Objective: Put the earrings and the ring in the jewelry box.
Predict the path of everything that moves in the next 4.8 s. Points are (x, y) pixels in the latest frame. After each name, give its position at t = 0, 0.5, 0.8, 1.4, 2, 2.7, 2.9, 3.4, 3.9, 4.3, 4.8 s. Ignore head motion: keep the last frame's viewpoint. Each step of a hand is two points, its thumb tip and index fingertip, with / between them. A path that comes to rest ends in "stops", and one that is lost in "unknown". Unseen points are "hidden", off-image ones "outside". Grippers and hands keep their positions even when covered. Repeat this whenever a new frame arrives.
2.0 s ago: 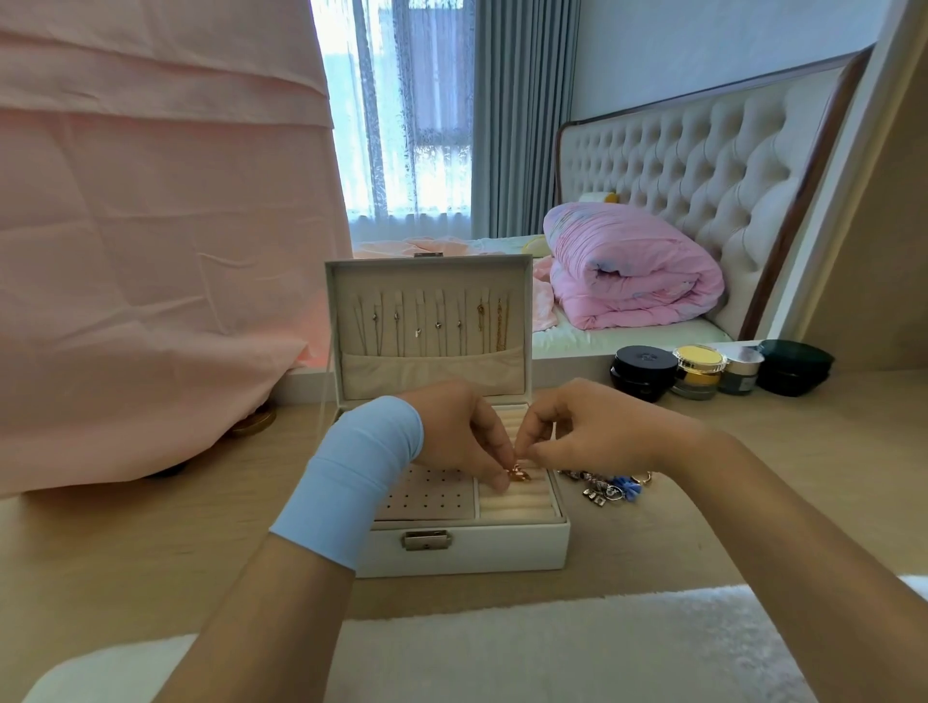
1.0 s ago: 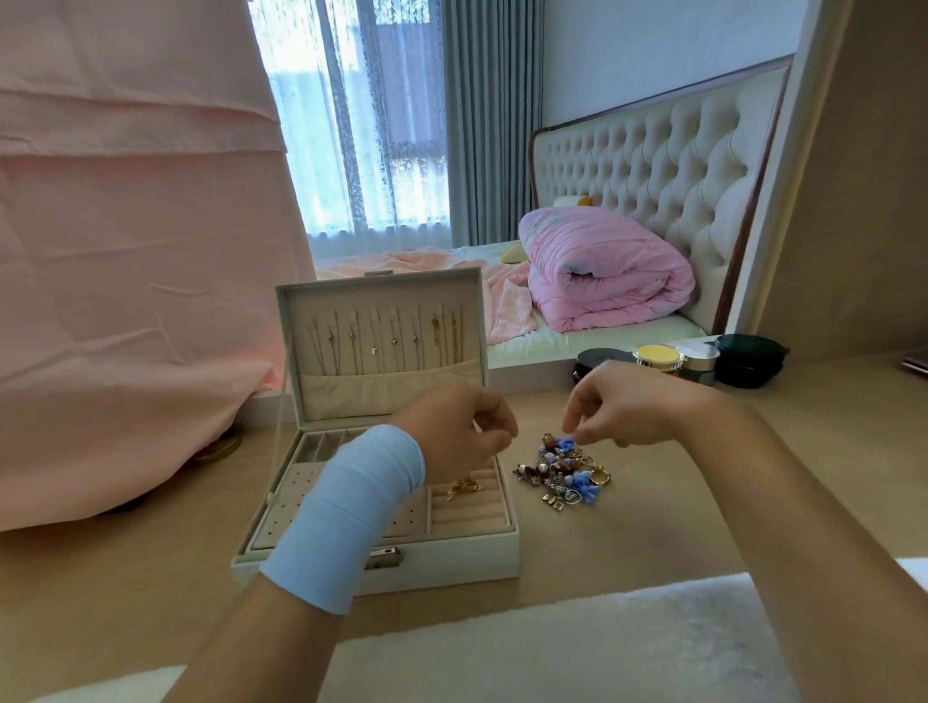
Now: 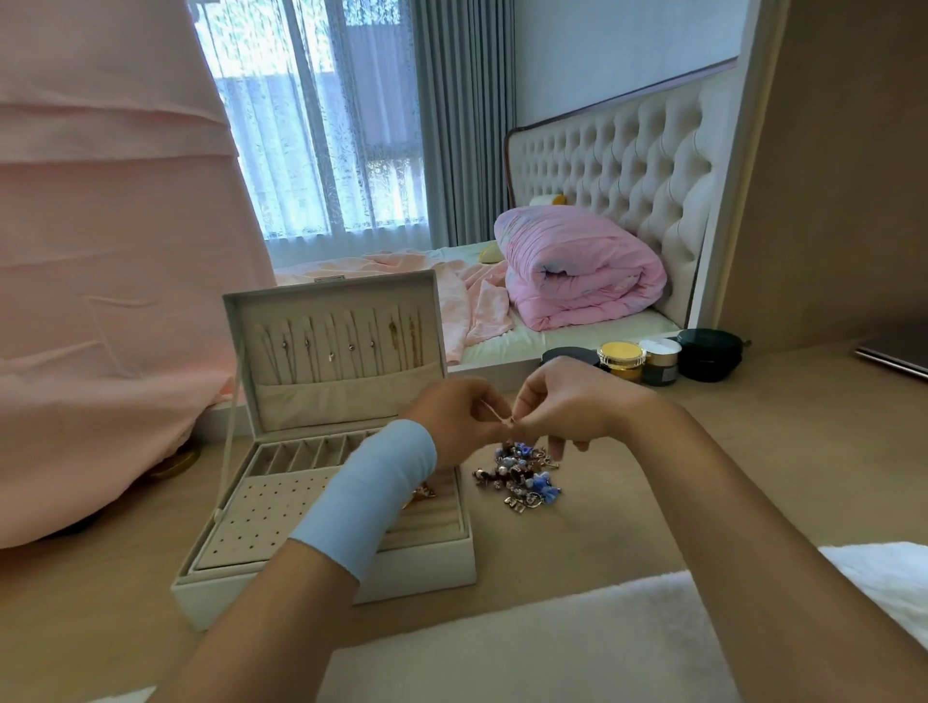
small gold ring: (510, 425) (418, 447) (412, 469) (412, 489) (416, 521) stops
blue flower dangle earring: (542, 486) (542, 486) (542, 486) (542, 486) (542, 486) (534, 485) (531, 485) (526, 456) (498, 411) (412, 411) (367, 430)
left hand: (513, 431)/(511, 417) (418, 449)/(414, 444) (410, 471)/(411, 454) (408, 489)/(404, 467) (412, 510)/(412, 506) (483, 451)/(491, 453) (513, 458)/(523, 455) (529, 466)/(533, 445) (499, 413)/(499, 407) (408, 405)/(416, 402) (365, 424)/(371, 424)
right hand: (513, 434)/(518, 431) (423, 450)/(420, 443) (407, 477)/(409, 469) (412, 493)/(409, 481) (414, 514)/(414, 510) (536, 502)/(526, 488) (539, 505)/(548, 482) (545, 462)/(549, 463) (511, 409)/(502, 406) (427, 407)/(426, 405) (377, 418)/(376, 427)

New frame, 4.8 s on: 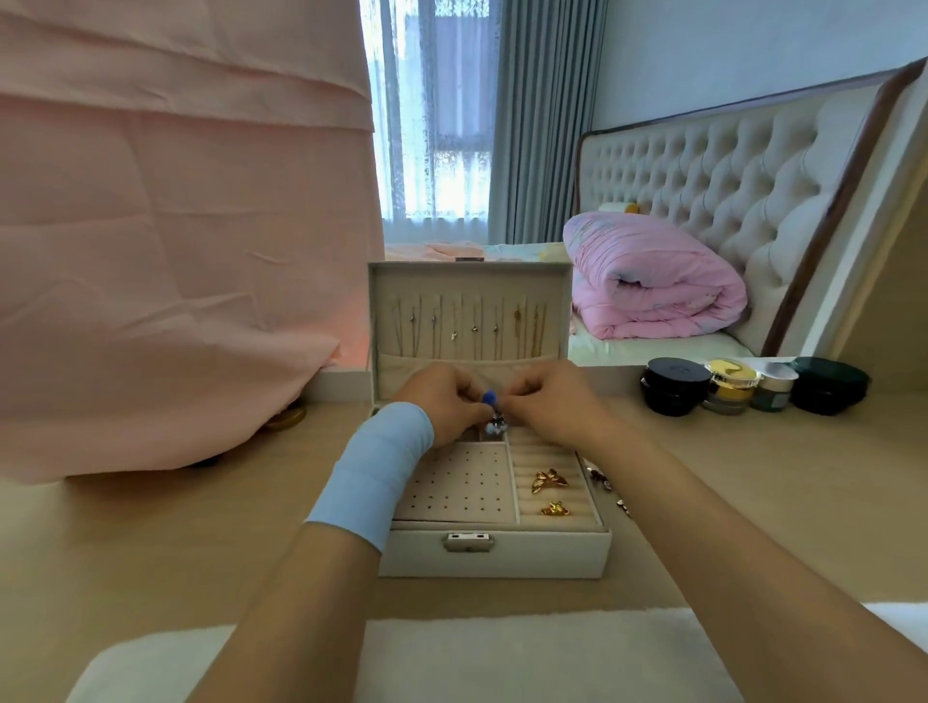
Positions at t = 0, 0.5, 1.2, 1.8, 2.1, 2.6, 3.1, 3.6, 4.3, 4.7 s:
blue flower dangle earring: (492, 412) (483, 421) (488, 431) stops
blue flower dangle earring: (626, 456) (626, 456) (626, 456) (626, 456) (626, 456) (626, 455) (636, 419) (643, 427) (536, 388) (484, 414)
silver heart chain earring: (653, 470) (653, 470) (653, 470) (653, 470) (653, 470) (653, 470) (624, 448) (626, 449) (485, 451) (469, 463)
left hand: (490, 406)/(495, 407) (470, 426)/(479, 407) (493, 425)/(484, 429) (493, 423)/(496, 423) (551, 406)/(557, 400) (613, 437)/(617, 432) (632, 425)/(635, 410) (625, 434)/(623, 413) (474, 407)/(484, 412) (458, 415)/(455, 405)
right hand: (497, 401)/(499, 410) (487, 406)/(492, 414) (494, 405)/(484, 411) (510, 404)/(500, 411) (609, 406)/(592, 408) (639, 456)/(617, 443) (634, 393)/(644, 414) (634, 402)/(640, 414) (538, 362)/(532, 382) (471, 383)/(480, 395)

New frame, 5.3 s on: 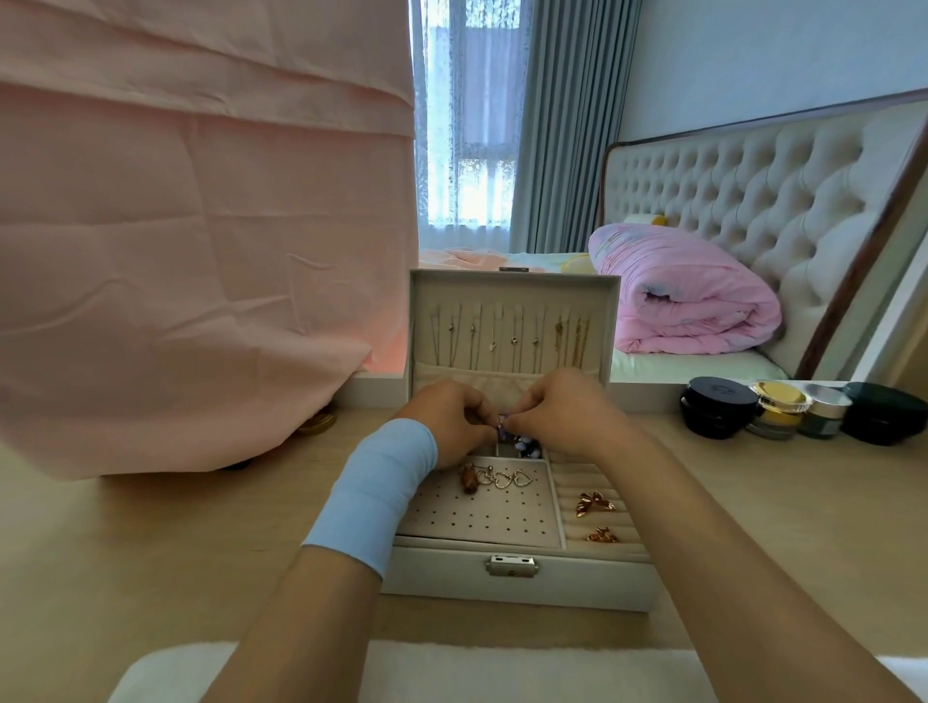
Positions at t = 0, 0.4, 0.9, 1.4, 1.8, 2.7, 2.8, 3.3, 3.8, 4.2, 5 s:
silver heart chain earring: (506, 478) (506, 478) (506, 478) (506, 478) (506, 478) (492, 483) (494, 481) (487, 398) (482, 416) (483, 430) (486, 440)
amber bead earring: (470, 477) (470, 477) (469, 484) (469, 426) (474, 398) (466, 443) stops
left hand: (492, 431)/(500, 430) (496, 436)/(511, 432) (492, 481)/(463, 463) (468, 434)/(481, 429) (468, 408)/(476, 396) (461, 435)/(477, 429) (468, 423)/(484, 418) (488, 420)/(490, 408) (466, 423)/(482, 410) (470, 427)/(488, 418) (571, 420)/(578, 412)
right hand: (503, 421)/(513, 428) (515, 424)/(511, 429) (486, 441)/(482, 443) (484, 460)/(474, 453) (478, 397)/(472, 390) (494, 491)/(484, 475) (494, 489)/(489, 475) (492, 395)/(496, 398) (492, 409)/(492, 417) (489, 419)/(490, 428) (603, 420)/(593, 424)

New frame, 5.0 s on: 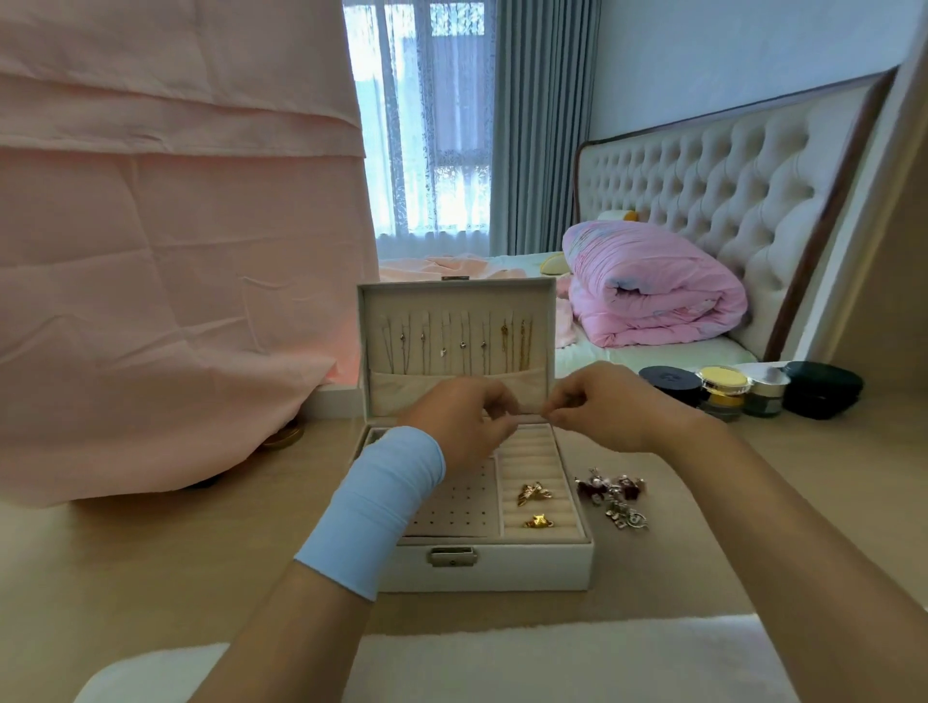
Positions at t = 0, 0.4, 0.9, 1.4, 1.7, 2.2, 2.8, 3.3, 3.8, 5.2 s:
amber bead earring: hidden hidden (629, 441) (600, 423) (563, 405) (422, 400) (396, 396) (410, 419) (409, 425) hidden
gold heart stud earring: hidden hidden (653, 493) (644, 495) (612, 459) (474, 459) (458, 482) (458, 482) (458, 482) (460, 413)
left hand: (514, 416)/(522, 409) (630, 446)/(638, 455) (642, 467)/(637, 443) (607, 429)/(616, 418) (566, 414)/(578, 401) (423, 411)/(435, 396) (413, 413)/(412, 398) (399, 418)/(412, 403) (397, 425)/(413, 414) (457, 410)/(464, 402)
right hand: (549, 414)/(540, 419) (635, 494)/(626, 475) (636, 446)/(634, 456) (641, 498)/(632, 487) (611, 459)/(611, 457) (470, 456)/(467, 453) (406, 396)/(403, 398) (409, 421)/(421, 428) (411, 421)/(418, 429) (459, 418)/(450, 415)

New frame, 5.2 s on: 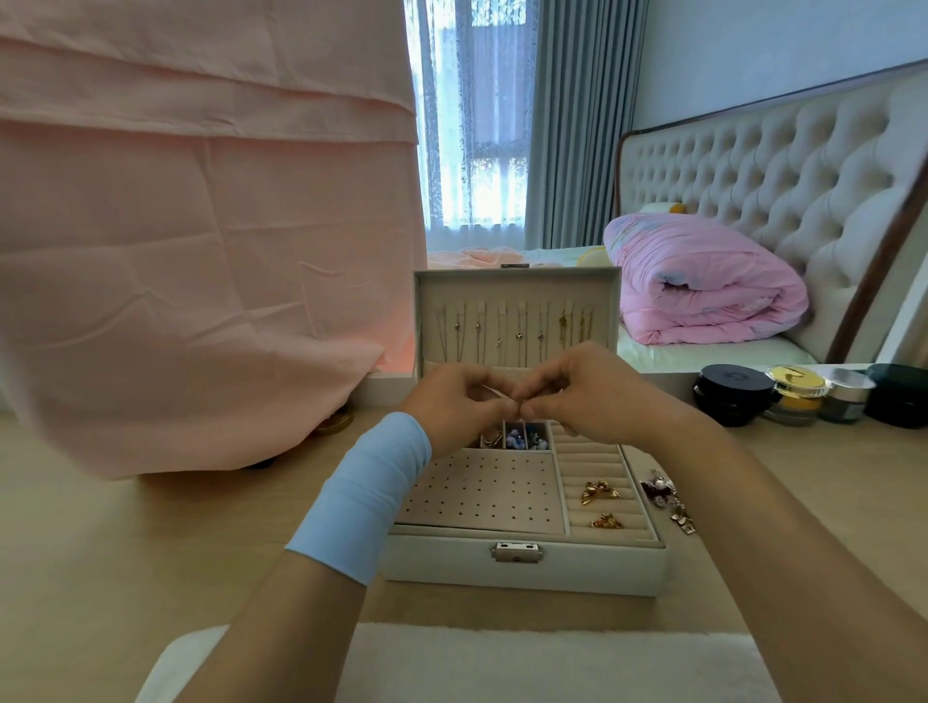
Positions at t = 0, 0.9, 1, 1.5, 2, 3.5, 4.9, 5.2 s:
gold heart stud earring: (516, 406) (533, 436) (533, 443) (529, 448) (537, 452) hidden (544, 463) (544, 463)
red bow pearl earring: hidden hidden hidden hidden hidden hidden (648, 458) (639, 432)
red bow pearl earring: hidden hidden hidden hidden hidden hidden (597, 427) (542, 461)
left hand: (515, 402)/(522, 394) (523, 421)/(520, 431) (523, 429)/(522, 436) (518, 431)/(522, 433) (526, 441)/(530, 440) (658, 437)/(666, 442) (594, 422)/(604, 420) (538, 456)/(553, 458)
right hand: (518, 411)/(509, 407) (538, 436)/(536, 439) (536, 444)/(534, 446) (542, 444)/(547, 455) (548, 450)/(533, 454) (655, 485)/(648, 473) (646, 453)/(639, 457) (638, 419)/(625, 412)

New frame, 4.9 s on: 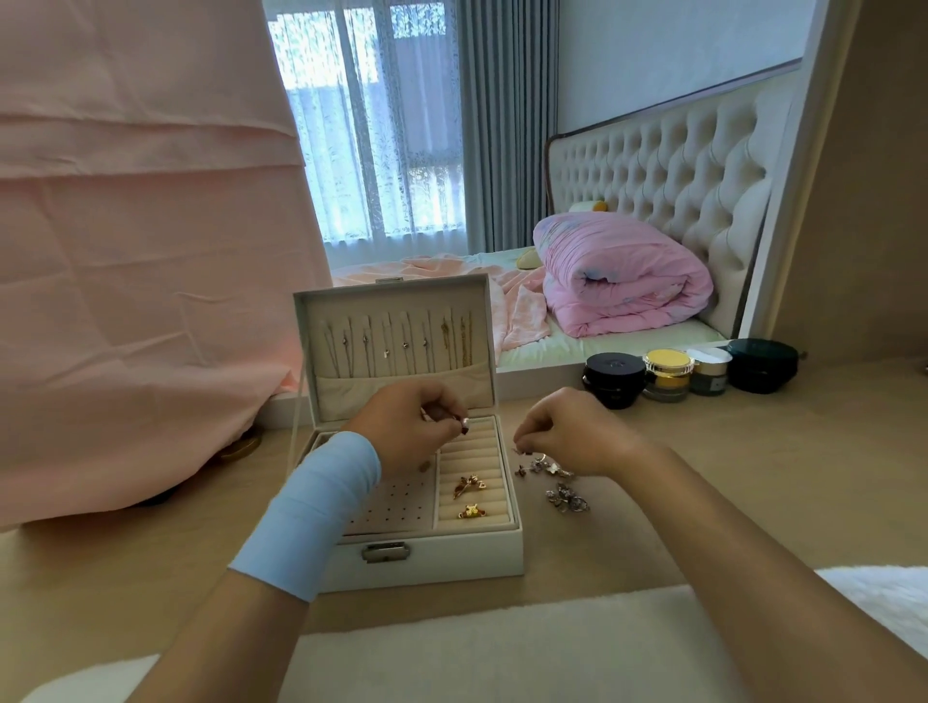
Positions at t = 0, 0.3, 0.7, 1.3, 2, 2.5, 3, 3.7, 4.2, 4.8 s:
red bow pearl earring: (518, 448) (492, 426) (399, 436) (310, 397) (303, 403) (299, 457) (289, 465) (291, 469) stops
red bow pearl earring: (464, 425) (415, 464) (396, 488) (396, 488) (396, 488) (396, 488) (396, 488) (396, 488) (327, 428) (310, 419)
left hand: (461, 421)/(469, 418) (411, 458)/(425, 459) (396, 444)/(402, 437) (322, 395)/(329, 395) (305, 398)/(313, 409) (287, 444)/(293, 444) (292, 466)/(294, 459) (311, 462)/(326, 456) (328, 430)/(334, 421) (311, 425)/(317, 423)
right hand: (521, 443)/(515, 447) (498, 413)/(487, 408) (411, 431)/(405, 428) (321, 407)/(310, 388) (308, 411)/(295, 372) (310, 454)/(301, 448) (303, 462)/(297, 456) (352, 466)/(354, 464) (330, 424)/(321, 424) (312, 426)/(295, 411)

